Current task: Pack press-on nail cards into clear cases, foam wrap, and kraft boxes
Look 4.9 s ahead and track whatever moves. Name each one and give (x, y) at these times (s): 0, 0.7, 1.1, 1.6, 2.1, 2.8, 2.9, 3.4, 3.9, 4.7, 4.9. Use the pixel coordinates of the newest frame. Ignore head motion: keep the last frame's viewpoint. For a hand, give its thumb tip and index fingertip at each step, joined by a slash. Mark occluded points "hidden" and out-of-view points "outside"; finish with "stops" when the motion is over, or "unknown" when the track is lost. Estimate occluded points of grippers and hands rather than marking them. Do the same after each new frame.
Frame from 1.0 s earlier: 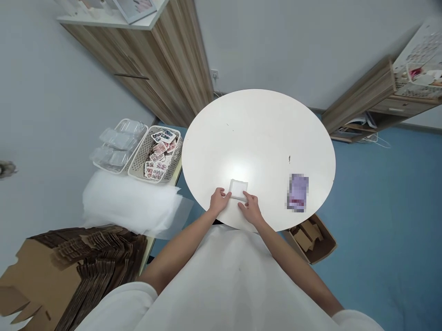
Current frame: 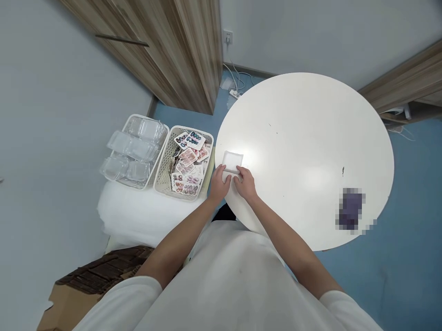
brown kraft mailer box: (69, 311) (69, 311) (69, 311) (69, 311) (69, 311) (69, 311) (121, 288) (113, 292) (102, 297) (119, 281) (154, 254)
left hand: (229, 176)/(226, 166) (230, 176)/(226, 166) (230, 183)/(223, 171) (255, 225)/(255, 216) (202, 296)/(201, 280) outside outside outside outside outside outside
right hand: (237, 178)/(237, 167) (233, 184)/(238, 166) (245, 193)/(251, 174) (267, 214)/(263, 199) (223, 251)/(217, 240) outside/(128, 319) (130, 329)/(127, 316) outside outside/(124, 326) outside/(108, 319) (187, 306)/(181, 276)

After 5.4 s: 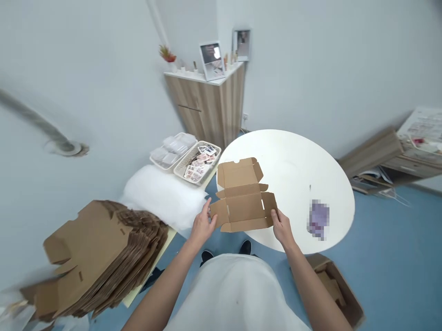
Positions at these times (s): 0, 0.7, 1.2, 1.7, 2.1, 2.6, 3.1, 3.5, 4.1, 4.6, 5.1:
brown kraft mailer box: (242, 196) (271, 206) (268, 200) (269, 199) (271, 197) (269, 200) (267, 201) (265, 202) (264, 203) (263, 203) (260, 203)
left hand: (215, 216)/(210, 199) (247, 199)/(245, 193) (248, 205)/(245, 190) (250, 217)/(257, 200) (253, 211)/(260, 193) (252, 210)/(264, 196) (249, 214)/(261, 196) (236, 206)/(235, 194) (244, 206)/(243, 200) (248, 206)/(245, 205) (243, 206)/(241, 205)
right hand: (273, 211)/(267, 210) (292, 231)/(285, 231) (288, 224)/(295, 221) (293, 197)/(296, 198) (290, 197)/(286, 199) (290, 206)/(286, 204) (265, 226)/(273, 203) (264, 226)/(274, 203) (258, 223)/(272, 203) (256, 225)/(269, 203) (253, 225)/(268, 204)

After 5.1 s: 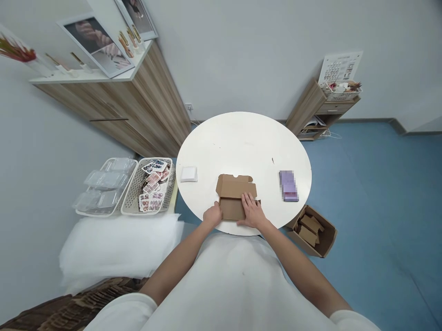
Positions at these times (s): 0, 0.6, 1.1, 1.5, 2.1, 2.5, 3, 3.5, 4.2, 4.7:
brown kraft mailer box: (235, 198) (233, 194) (236, 192) (235, 192) (239, 195) (241, 194) (247, 182) (250, 175) stops
left hand: (220, 210)/(218, 209) (226, 220)/(223, 192) (228, 217)/(226, 191) (228, 218)/(226, 192) (233, 223)/(229, 195) (235, 218)/(220, 197) (237, 206)/(232, 191) (241, 200)/(234, 184) (221, 198)/(212, 189) (181, 179)/(177, 177)
right hand: (236, 224)/(242, 196) (237, 217)/(240, 191) (259, 204)/(265, 196) (250, 203)/(253, 200) (255, 207)/(256, 205) (251, 207)/(257, 198) (259, 204)/(260, 192) (261, 201)/(263, 187) (250, 203)/(250, 197) (199, 181)/(203, 180)

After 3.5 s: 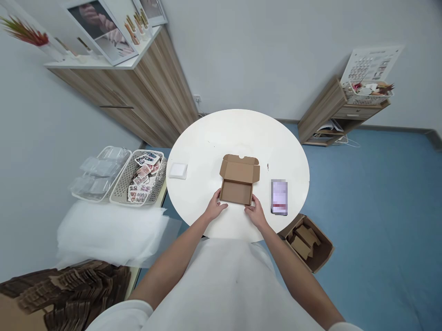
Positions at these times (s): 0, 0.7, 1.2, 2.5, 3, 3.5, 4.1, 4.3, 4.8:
small white foam-wrapped case: (178, 170) (178, 170) (178, 170) (213, 186) (235, 190) (236, 192) (232, 193) (230, 188) (230, 188)
left hand: (226, 205)/(221, 188) (205, 201)/(199, 189) (170, 176)/(168, 172) (212, 194)/(210, 184) (229, 197)/(230, 187) (225, 202)/(233, 194) (222, 203)/(229, 195) (216, 187)/(218, 182) (215, 167)/(223, 174)
right hand: (247, 210)/(252, 194) (233, 212)/(234, 204) (186, 180)/(191, 178) (223, 196)/(226, 186) (241, 202)/(240, 192) (241, 206)/(239, 196) (240, 204)/(239, 194) (255, 185)/(256, 181) (264, 164)/(247, 172)

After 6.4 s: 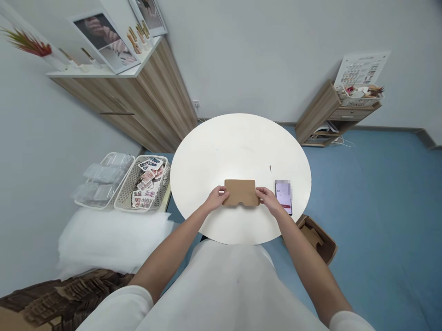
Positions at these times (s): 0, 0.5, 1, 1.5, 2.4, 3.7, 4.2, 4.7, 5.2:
brown kraft mailer box: (240, 192) (240, 196) (240, 196) (239, 198) (240, 194) (239, 194) (236, 197) (226, 211) (227, 213)
left hand: (229, 192)/(227, 191) (226, 200)/(223, 199) (224, 207)/(224, 194) (228, 213)/(226, 194) (225, 195)/(222, 185) (223, 193)/(222, 187) (220, 199)/(219, 192) (211, 219)/(210, 209) (213, 217)/(205, 205)
right hand: (256, 191)/(255, 190) (253, 201)/(255, 199) (250, 213)/(257, 196) (253, 214)/(255, 197) (257, 189)/(254, 187) (256, 194)/(255, 187) (252, 199)/(251, 191) (235, 226)/(241, 212) (239, 222)/(245, 214)

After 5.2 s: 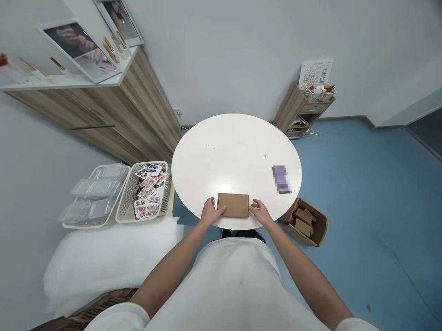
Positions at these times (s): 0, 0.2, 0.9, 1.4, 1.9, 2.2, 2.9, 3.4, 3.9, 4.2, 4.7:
brown kraft mailer box: (233, 205) (233, 204) (250, 211) (309, 226) (335, 214) (335, 214) hidden hidden hidden hidden hidden
left hand: (225, 206)/(214, 199) (226, 208)/(217, 199) (249, 206)/(241, 196) (328, 213)/(313, 206) (347, 216)/(335, 207) (313, 209)/(305, 203) (212, 229)/(209, 223) (183, 249)/(180, 244) (157, 249)/(152, 240) (146, 228)/(143, 223) (144, 214)/(148, 211)
right hand: (249, 207)/(252, 200) (245, 207)/(248, 198) (266, 211)/(273, 202) (342, 233)/(346, 230) (355, 235)/(362, 236) (330, 224)/(330, 217) (227, 222)/(225, 220) (201, 216)/(201, 215) (167, 226)/(165, 220) (159, 210)/(155, 206) (151, 204)/(150, 206)

